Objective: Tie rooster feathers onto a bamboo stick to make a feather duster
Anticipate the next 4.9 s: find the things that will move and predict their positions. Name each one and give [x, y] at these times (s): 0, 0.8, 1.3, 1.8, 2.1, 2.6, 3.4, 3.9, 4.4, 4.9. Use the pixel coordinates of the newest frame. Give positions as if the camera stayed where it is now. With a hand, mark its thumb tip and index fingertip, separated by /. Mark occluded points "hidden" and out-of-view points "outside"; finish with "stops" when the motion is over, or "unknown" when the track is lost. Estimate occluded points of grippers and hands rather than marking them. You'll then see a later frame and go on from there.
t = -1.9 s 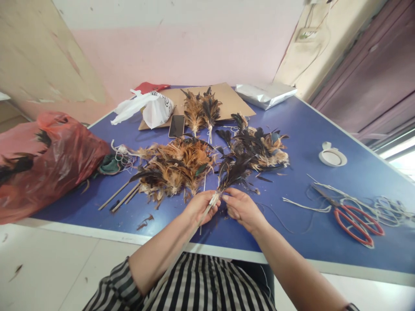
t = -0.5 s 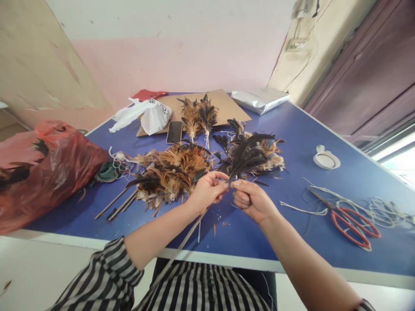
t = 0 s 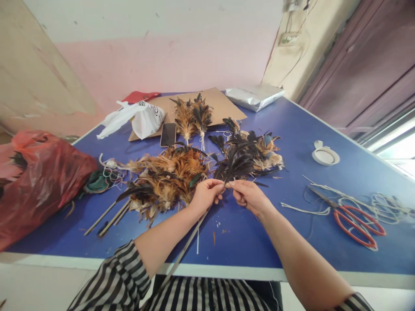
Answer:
bamboo stick with dark feathers: [219, 191] [215, 193] [216, 195] [216, 195] [217, 197] [217, 200] stops
left hand: [225, 184]/[224, 185] [223, 184]/[220, 184] [223, 189]/[223, 190] [221, 187]/[220, 188] [222, 187]/[222, 189] [222, 195]/[225, 198] [228, 195]/[226, 199] [227, 193]/[220, 191] [224, 193]/[216, 190] [221, 197]/[225, 195]
right hand: [230, 183]/[228, 186] [229, 185]/[226, 186] [229, 188]/[222, 189] [225, 188]/[224, 190] [224, 188]/[224, 191] [227, 190]/[223, 192] [229, 198]/[222, 195] [225, 196]/[224, 198] stops

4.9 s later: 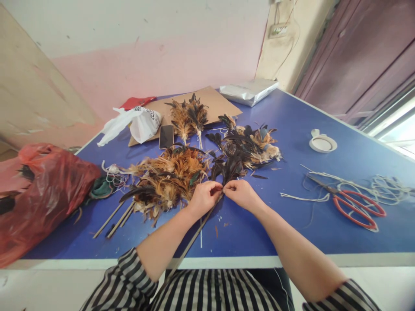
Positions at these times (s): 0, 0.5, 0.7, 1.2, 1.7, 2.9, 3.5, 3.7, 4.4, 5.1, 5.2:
left hand: [221, 192]/[224, 190] [217, 192]/[223, 193] [217, 193]/[220, 195] [221, 198]/[219, 196] [215, 191]/[219, 195] [217, 181]/[220, 185] [215, 178]/[214, 185] [215, 178]/[214, 185] [220, 189]/[220, 190] [218, 189]/[216, 189] [218, 189]/[216, 189]
right hand: [226, 191]/[224, 194] [225, 191]/[223, 194] [225, 191]/[223, 194] [224, 192]/[222, 195] [224, 192]/[222, 195] [227, 190]/[226, 194] [228, 187]/[230, 192] [228, 186]/[229, 191] [224, 184]/[222, 186] [225, 185]/[223, 188] [225, 187]/[223, 189]

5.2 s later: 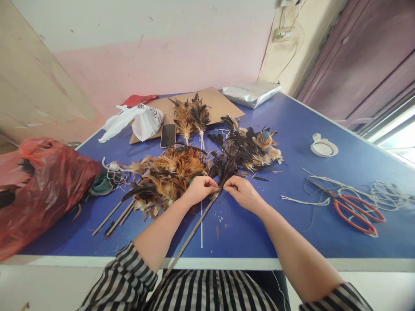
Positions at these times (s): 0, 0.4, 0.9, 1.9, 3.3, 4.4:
bamboo stick with dark feathers: [217, 193] [216, 193] [215, 196] [218, 197] [221, 195] [219, 184]
right hand: [227, 188]/[225, 190] [227, 188]/[225, 191] [224, 195]/[221, 199] [225, 190]/[223, 194] [229, 193]/[226, 192] [238, 177]/[235, 174]

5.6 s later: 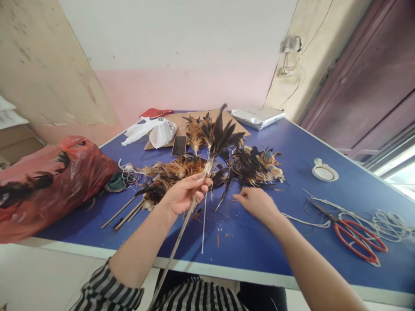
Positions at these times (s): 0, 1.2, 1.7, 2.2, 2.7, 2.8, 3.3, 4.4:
bamboo stick with dark feathers: [206, 173] [224, 182] [226, 183] [200, 169] [188, 168] [188, 166] [202, 171] [211, 183]
bunch of brown feathers: hidden hidden hidden hidden [200, 181] [198, 183] [238, 168] [220, 163]
left hand: [204, 183]/[208, 176] [227, 182]/[226, 183] [230, 186]/[230, 185] [203, 169]/[205, 167] [189, 169]/[194, 165] [189, 167]/[194, 163] [205, 171]/[206, 170] [217, 180]/[218, 178]
right hand: [237, 195]/[242, 201] [231, 177]/[234, 182] [234, 175]/[237, 180] [250, 170]/[252, 170] [189, 205]/[194, 206] [193, 209]/[196, 211] [236, 184]/[243, 187] [217, 176]/[219, 182]

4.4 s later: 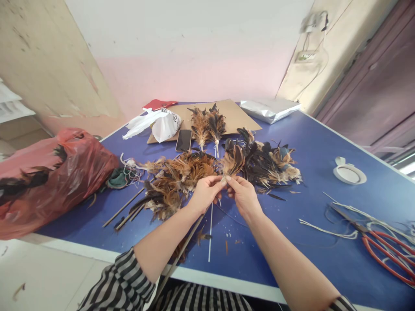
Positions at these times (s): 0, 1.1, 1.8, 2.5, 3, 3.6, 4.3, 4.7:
bamboo stick with dark feathers: [220, 184] [206, 171] [195, 164] [217, 172] [230, 182] [231, 183] [235, 186] [235, 188]
bunch of brown feathers: [231, 162] [212, 149] [201, 141] [224, 148] [238, 162] [239, 162] [243, 164] [241, 166]
small tuft of brown feathers: [181, 248] [181, 248] [175, 241] [268, 170] [257, 171] [256, 173] [259, 171] [257, 175]
left hand: [228, 181]/[228, 179] [212, 168]/[211, 170] [201, 161]/[202, 158] [222, 169]/[222, 169] [236, 180]/[233, 179] [238, 183]/[236, 179] [242, 188]/[240, 184] [244, 192]/[239, 189]
right hand: [227, 176]/[229, 183] [213, 211]/[213, 215] [181, 228]/[178, 229] [250, 181]/[252, 182] [242, 178]/[241, 180] [239, 181]/[238, 186] [246, 181]/[243, 183] [243, 184]/[242, 184]

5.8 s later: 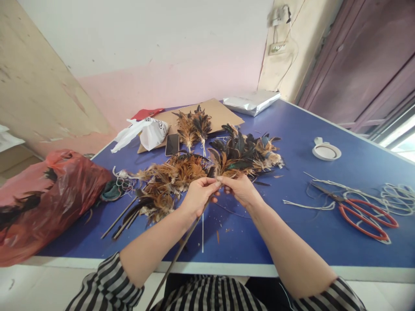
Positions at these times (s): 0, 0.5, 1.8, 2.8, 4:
bamboo stick with dark feathers: [215, 182] [216, 181] [202, 181] [192, 215] [190, 191]
bunch of brown feathers: [220, 162] [222, 163] [206, 162] [229, 227] [199, 168]
small tuft of brown feathers: [228, 170] [231, 169] [213, 170] [234, 236] [207, 185]
thin dark thread: [231, 213] [231, 213] [205, 192] [203, 197] hidden
left hand: [224, 183]/[219, 184] [219, 184]/[219, 184] [205, 181]/[199, 180] [189, 225]/[203, 220] [185, 195]/[189, 187]
right hand: [219, 177]/[222, 181] [221, 176]/[223, 177] [209, 195]/[208, 200] [200, 197]/[201, 201] [197, 201]/[199, 202]

